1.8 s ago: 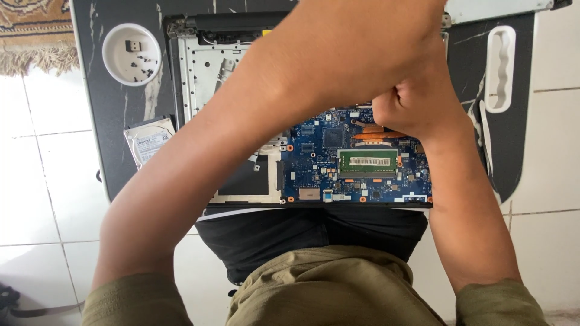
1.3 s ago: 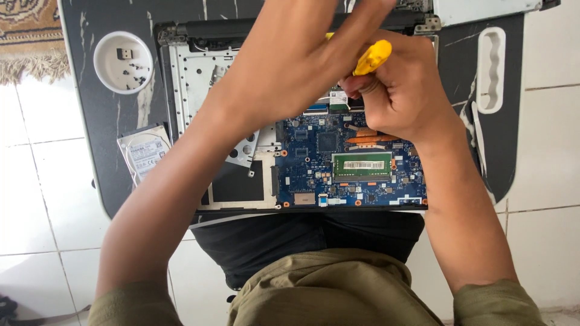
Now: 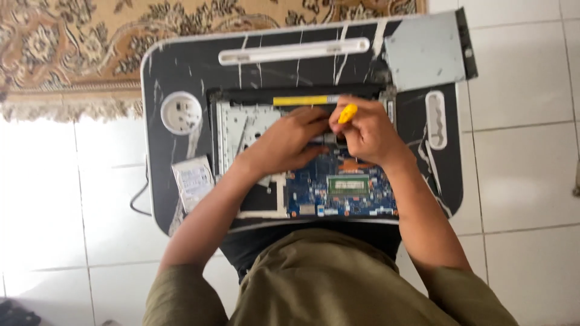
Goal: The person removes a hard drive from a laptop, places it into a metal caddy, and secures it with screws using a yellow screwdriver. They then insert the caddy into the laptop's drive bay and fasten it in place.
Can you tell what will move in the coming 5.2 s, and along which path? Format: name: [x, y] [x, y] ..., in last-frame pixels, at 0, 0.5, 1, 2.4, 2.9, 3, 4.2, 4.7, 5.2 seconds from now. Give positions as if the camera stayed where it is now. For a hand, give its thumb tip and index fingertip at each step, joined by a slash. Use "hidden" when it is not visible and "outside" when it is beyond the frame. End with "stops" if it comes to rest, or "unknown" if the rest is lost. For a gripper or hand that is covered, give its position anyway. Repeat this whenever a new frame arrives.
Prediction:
yellow screwdriver: [345, 116] [337, 112] [335, 123] [338, 131] stops
left hand: [325, 146]/[331, 126] [316, 123]/[355, 102] [299, 131]/[328, 101] [306, 146]/[308, 145] [306, 145]/[308, 144] [306, 144]/[309, 145] [308, 146]/[309, 144] [306, 148]/[309, 144] [303, 143]/[309, 134]
right hand: [331, 114]/[337, 132] [331, 117]/[333, 136] [332, 126]/[328, 135] [319, 129]/[322, 146] [320, 128]/[323, 145] [321, 129]/[324, 144] [317, 131]/[320, 146] [313, 132]/[319, 148] [315, 127]/[321, 144]

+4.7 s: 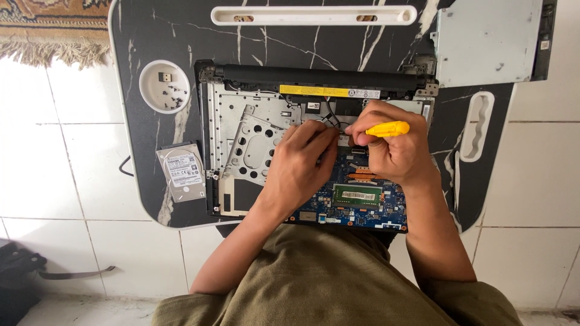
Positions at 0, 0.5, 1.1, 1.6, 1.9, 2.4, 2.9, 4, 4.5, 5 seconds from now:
yellow screwdriver: [380, 130] [382, 126] [409, 122] [395, 123] [398, 122] [395, 123] [392, 124] [392, 126] [390, 129] [387, 127]
right hand: [349, 127]/[352, 145] [354, 123]/[355, 141] [382, 127]/[370, 137] [368, 129]/[368, 143] [368, 126]/[369, 142] [368, 126]/[367, 140] [364, 126]/[364, 140] [365, 128]/[364, 142] [362, 127]/[362, 143] [359, 126]/[360, 142]

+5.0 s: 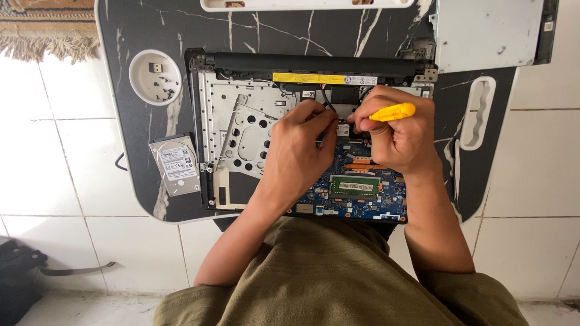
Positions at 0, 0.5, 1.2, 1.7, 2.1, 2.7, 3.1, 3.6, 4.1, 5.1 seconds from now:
yellow screwdriver: [383, 114] [383, 115] [383, 115] [383, 115] [382, 116] [379, 118] [380, 120] [373, 126] [381, 124] [419, 97]
perforated metal drive caddy: [249, 136] [249, 136] [249, 136] [249, 136] [249, 136] [249, 136] [249, 136] [249, 136] [249, 136] [261, 132]
left hand: [332, 121]/[338, 117] [332, 122]/[337, 120] [329, 122]/[330, 122] [331, 123]/[329, 124] [331, 122]/[329, 124] [330, 124]/[328, 125] [330, 123]/[327, 125] [331, 122]/[327, 126] [331, 121]/[329, 123] [299, 122]/[298, 113]
right hand: [355, 112]/[357, 130] [354, 113]/[355, 130] [355, 110]/[356, 128] [355, 111]/[354, 130] [355, 115]/[353, 133] [353, 114]/[349, 131] [354, 116]/[351, 133] [345, 118]/[345, 131] [356, 117]/[350, 132] [392, 99]/[380, 117]

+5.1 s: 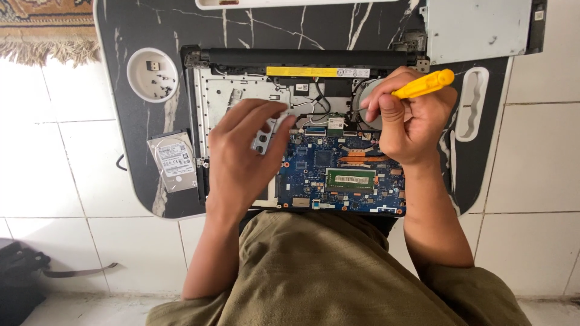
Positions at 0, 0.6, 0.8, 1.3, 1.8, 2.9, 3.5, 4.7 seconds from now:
yellow screwdriver: [408, 91] [400, 61] [370, 83] [360, 98] [357, 94] [425, 63] [492, 55] [471, 56]
perforated metal drive caddy: [256, 129] [249, 124] [248, 123] stops
left hand: [291, 118]/[291, 109] [258, 131]/[253, 124] [269, 137]/[261, 128] [304, 132]/[295, 121] [333, 116]/[338, 113] [333, 130]/[340, 128] [329, 120]/[331, 120] [337, 108]/[337, 113]
right hand: [380, 93]/[371, 112] [367, 79]/[366, 74] [345, 95]/[351, 94] [346, 115]/[345, 109] [341, 108]/[356, 117] [396, 65]/[397, 50] [473, 39]/[465, 24] [462, 46]/[439, 39]

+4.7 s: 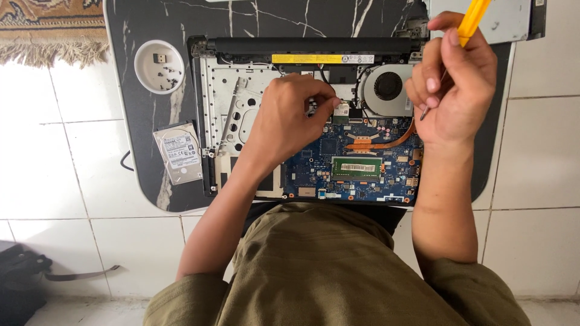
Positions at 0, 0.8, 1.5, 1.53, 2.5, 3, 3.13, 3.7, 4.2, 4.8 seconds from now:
yellow screwdriver: [461, 43] [364, 87] [369, 79] [369, 78] [505, 76] [456, 104] [445, 106] [451, 116] [381, 125] [435, 124]
2.5-inch hard drive: [179, 153] [179, 153] [179, 153] [179, 153] [179, 153] [191, 143] [192, 145] [163, 145] [309, 138] [367, 128]
perforated metal drive caddy: [246, 118] [246, 118] [253, 115] [252, 115] [247, 134] [242, 143] [242, 143] [242, 143] [242, 143] [265, 119]
left hand: [335, 100]/[335, 106] [333, 101]/[333, 102] [272, 141]/[230, 108] [272, 142]/[231, 109] [269, 148]/[239, 125] [212, 149]/[169, 139] [215, 150]/[171, 138] [175, 145]/[148, 132] [295, 149]/[288, 106] [274, 151]/[246, 100]
right hand: [452, 34]/[430, 29] [340, 102]/[360, 107] [347, 94]/[348, 88] [347, 94]/[348, 88] [459, 77]/[461, 56] [437, 105]/[434, 88] [428, 110]/[424, 92] [437, 118]/[431, 101] [358, 138]/[352, 119] [400, 131]/[406, 128]

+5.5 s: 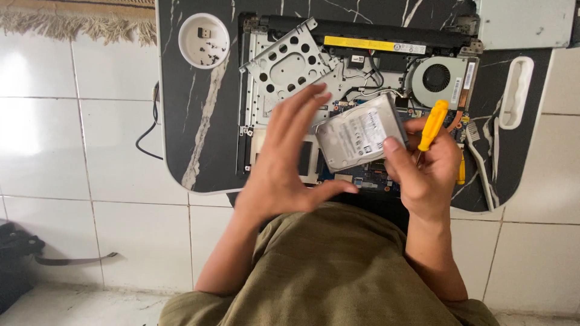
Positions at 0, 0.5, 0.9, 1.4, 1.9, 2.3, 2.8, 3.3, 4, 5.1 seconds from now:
yellow screwdriver: [429, 136] [438, 148] [507, 140] [482, 137] [478, 137] [478, 136] [477, 136] [473, 139] stops
2.5-inch hard drive: [361, 134] [302, 148] [274, 161] [274, 153] [261, 151] [271, 147] [284, 153] [286, 154] [286, 157] [282, 158]
left hand: [357, 183]/[328, 95] [307, 172]/[297, 117] [258, 193]/[282, 141] [276, 169]/[284, 159] [262, 160]/[257, 130] [275, 160]/[272, 122] [295, 175]/[288, 126] [288, 177]/[292, 129] [285, 156]/[289, 162] [294, 181]/[286, 151]
right hand: [389, 146]/[400, 136] [397, 152]/[402, 156] [472, 132]/[472, 122] [451, 132]/[449, 123] [446, 132]/[446, 123] [445, 132]/[445, 124] [444, 131]/[444, 124] [439, 132]/[440, 126] [440, 135]/[439, 129] [441, 136]/[440, 132]

